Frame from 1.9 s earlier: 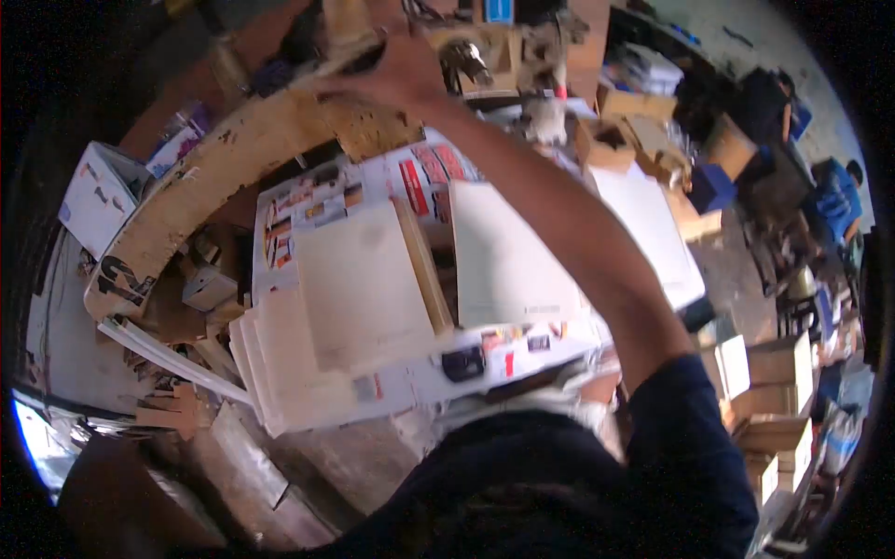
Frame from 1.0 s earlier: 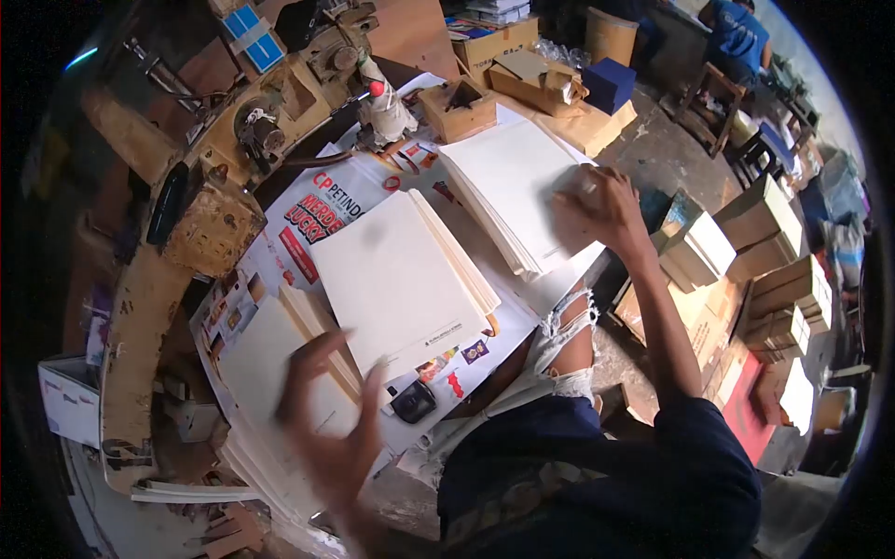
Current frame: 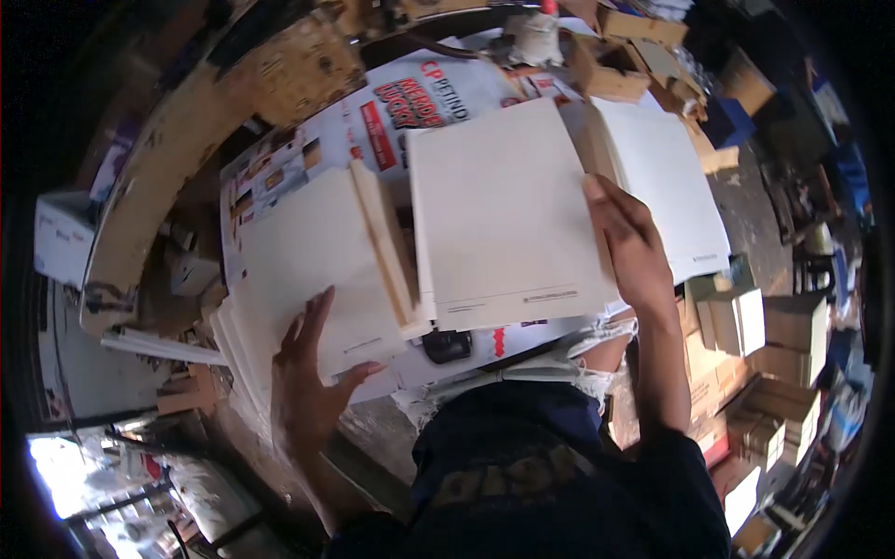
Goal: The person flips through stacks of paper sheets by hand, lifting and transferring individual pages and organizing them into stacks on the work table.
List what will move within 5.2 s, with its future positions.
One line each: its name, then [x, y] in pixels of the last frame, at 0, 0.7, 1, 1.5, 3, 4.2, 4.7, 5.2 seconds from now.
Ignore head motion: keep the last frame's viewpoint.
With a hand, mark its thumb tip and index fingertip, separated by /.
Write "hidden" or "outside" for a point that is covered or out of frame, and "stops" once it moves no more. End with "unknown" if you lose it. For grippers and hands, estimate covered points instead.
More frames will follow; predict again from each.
folded white paper sheets: [506, 212] [432, 209] [307, 271] [421, 224] [737, 215] [517, 196] [467, 221] [285, 295]
folded cream paper sheet: [315, 273] [292, 270] hidden hidden hidden hidden hidden hidden
left hand: [375, 365]/[333, 296] [265, 354]/[273, 350] [261, 333]/[250, 318] [332, 336]/[270, 282] [724, 272]/[712, 250] [450, 338]/[429, 284] [313, 329]/[306, 326] [245, 332]/[241, 323]
right hand: [588, 199]/[590, 180] [522, 210]/[530, 159] [365, 292]/[358, 229] [561, 260]/[519, 220] [752, 240]/[759, 226] [614, 231]/[635, 191] [543, 250]/[559, 197] [358, 303]/[359, 243]

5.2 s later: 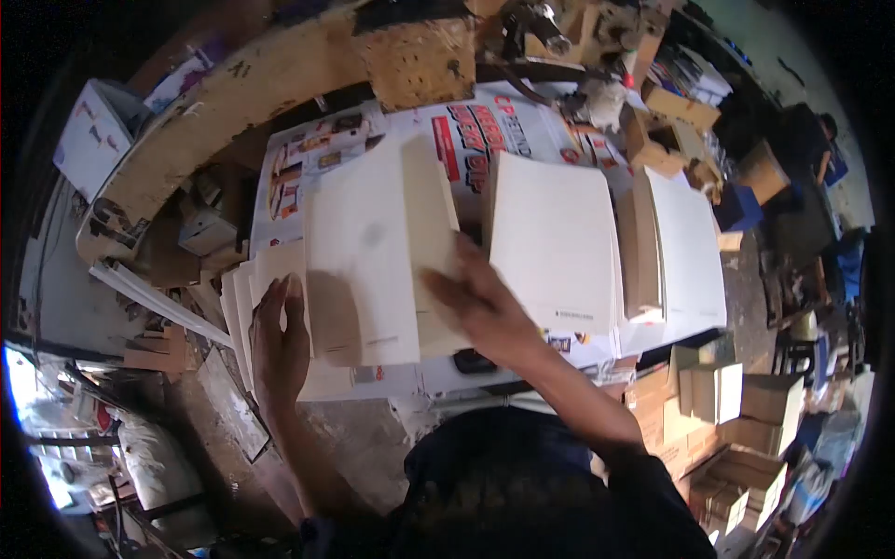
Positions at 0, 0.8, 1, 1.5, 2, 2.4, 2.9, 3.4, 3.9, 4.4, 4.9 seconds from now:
folded white paper sheets: [380, 259] [325, 330] [438, 355] [438, 355] [438, 355] [438, 355] [438, 355] [438, 355] hidden hidden hidden
folded white paper sheets: [685, 249] [685, 249] [685, 249] [705, 248] [576, 248] [544, 229] [395, 266] [750, 276] [776, 316] [711, 275] [698, 271]
folded cream paper sheet: [552, 240] [552, 240] [552, 240] [547, 221] hidden hidden hidden hidden hidden hidden hidden
left hand: [291, 293]/[282, 284] [284, 272]/[255, 267] [609, 333]/[617, 295] [589, 291]/[576, 291] [452, 366]/[429, 277] [260, 310]/[252, 291] [305, 308]/[271, 266] [699, 254]/[694, 239] [720, 295]/[709, 291] [729, 318]/[720, 297] [579, 286]/[573, 274]
right hand: [433, 290]/[441, 236] [721, 298]/[735, 288] [727, 300]/[735, 286] [744, 305]/[746, 282] [657, 281]/[648, 260] [610, 280]/[617, 237] [466, 308]/[461, 246] [769, 336]/[766, 321] [790, 355]/[786, 345] [741, 304]/[744, 293] [730, 303]/[741, 287]

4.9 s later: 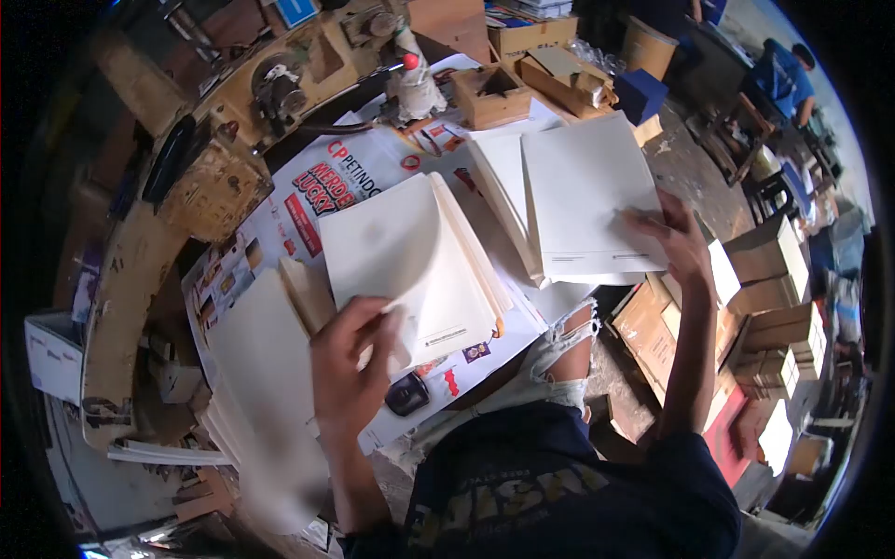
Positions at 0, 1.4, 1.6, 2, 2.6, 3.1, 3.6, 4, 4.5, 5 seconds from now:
folded white paper sheets: [593, 196] [166, 454] [214, 443] [261, 456] [261, 456] [261, 456] [261, 456] hidden hidden hidden
folded white paper sheets: hidden [548, 192] [548, 192] [548, 192] [564, 194] [531, 202] [383, 281] [373, 291] [249, 392] [493, 232]
left hand: [398, 326]/[393, 315] [207, 455]/[206, 453] [246, 465]/[228, 461] [228, 449]/[206, 451] [456, 325]/[445, 312] [371, 327]/[368, 327] [338, 428]/[293, 373] [227, 428]/[215, 417] [226, 436]/[208, 417] [449, 310]/[405, 237]
right hand: [632, 216]/[642, 188] [304, 387]/[287, 339] [383, 314]/[369, 293] [608, 200]/[628, 178] [623, 200]/[628, 188] [609, 196]/[604, 183] [474, 245]/[477, 222] [420, 303]/[422, 269] [291, 418]/[264, 366] [577, 282]/[560, 251]

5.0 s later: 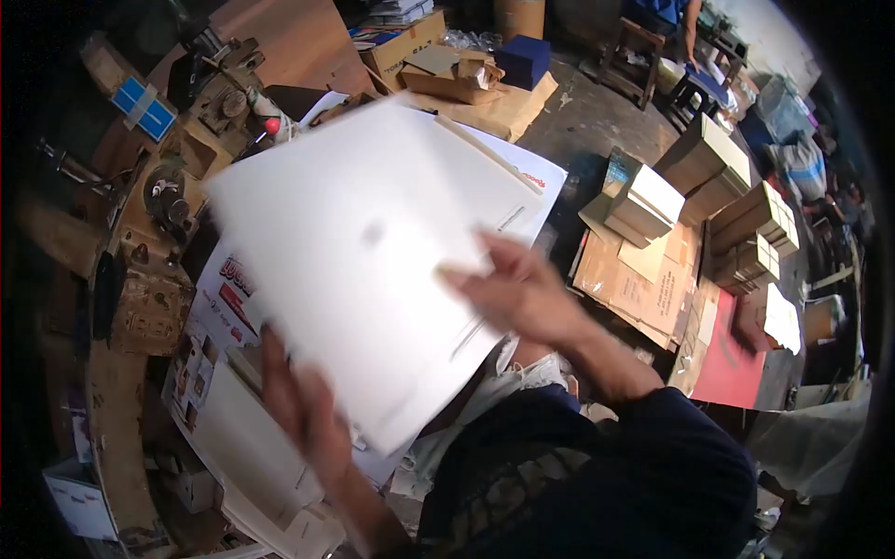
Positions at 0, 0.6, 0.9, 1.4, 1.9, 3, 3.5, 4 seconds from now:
folded white paper sheets: [364, 266] [576, 131] [471, 171] [414, 209] [303, 345] [255, 530] stops
left hand: [333, 356]/[282, 305] [495, 205]/[479, 194] [409, 359]/[364, 326] [250, 452]/[232, 431] [279, 485]/[265, 482] [268, 538]/[261, 542] [383, 363]/[367, 339] [337, 373]/[334, 381]
right hand: [459, 280]/[437, 256] [619, 154]/[613, 142] [524, 158]/[527, 145] [474, 199]/[480, 171] [343, 288]/[354, 277] [425, 209]/[433, 167] [512, 191]/[520, 159] [503, 172]/[504, 154]

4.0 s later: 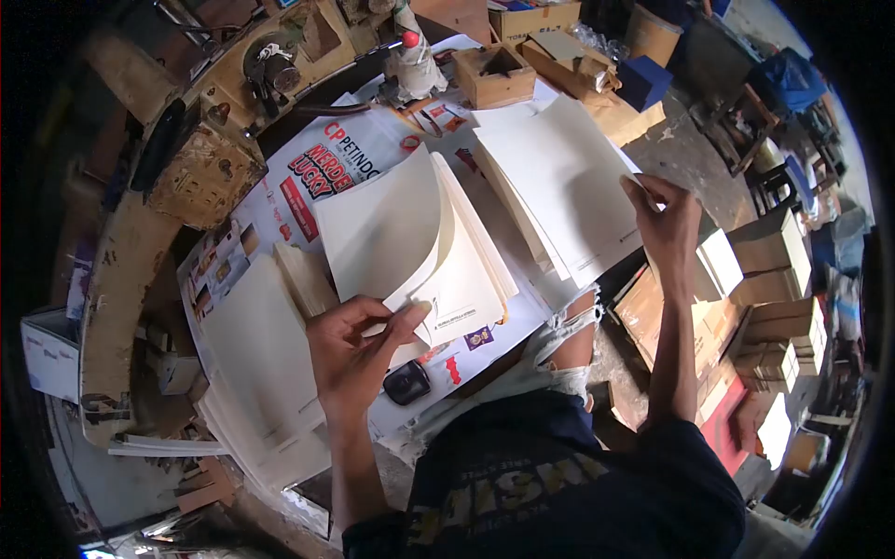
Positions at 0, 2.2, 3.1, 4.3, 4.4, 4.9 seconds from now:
folded white paper sheets: [566, 184] [550, 229] [596, 173] [428, 258] [431, 260] [299, 311]
left hand: [412, 312]/[403, 319] [430, 229]/[415, 192] [489, 341]/[468, 289] [341, 393]/[281, 338] [330, 417]/[271, 359] [189, 455]/[196, 426]
right hand: [636, 183]/[641, 168] [632, 260]/[626, 221] [660, 180]/[656, 162] [502, 246]/[511, 212] [505, 220]/[513, 207] [386, 320]/[381, 257]

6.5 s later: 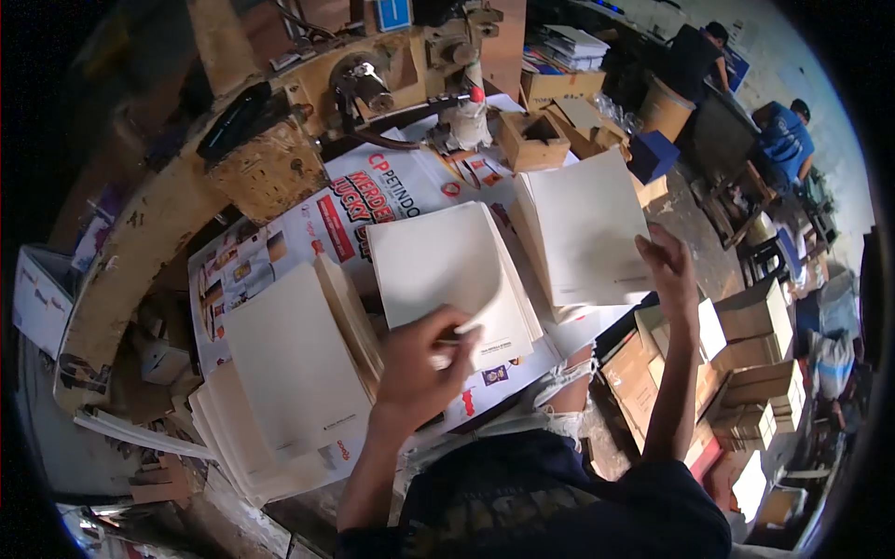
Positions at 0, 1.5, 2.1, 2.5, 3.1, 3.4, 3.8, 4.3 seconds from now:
folded white paper sheets: [590, 231] [339, 331] [319, 348] [709, 247] [677, 256] [612, 238] [590, 236] [453, 289]
left hand: [479, 335]/[471, 332] [206, 457]/[204, 434] [292, 412]/[229, 371] [641, 272]/[626, 252] [626, 271]/[615, 268] [552, 349]/[535, 304] [436, 334]/[427, 328] [337, 421]/[322, 393]
right hand: [640, 245]/[651, 228] [413, 347]/[409, 289] [444, 359]/[422, 305] [723, 300]/[727, 282] [706, 275]/[707, 270] [663, 249]/[662, 234] [639, 246]/[638, 229] [521, 269]/[515, 267]

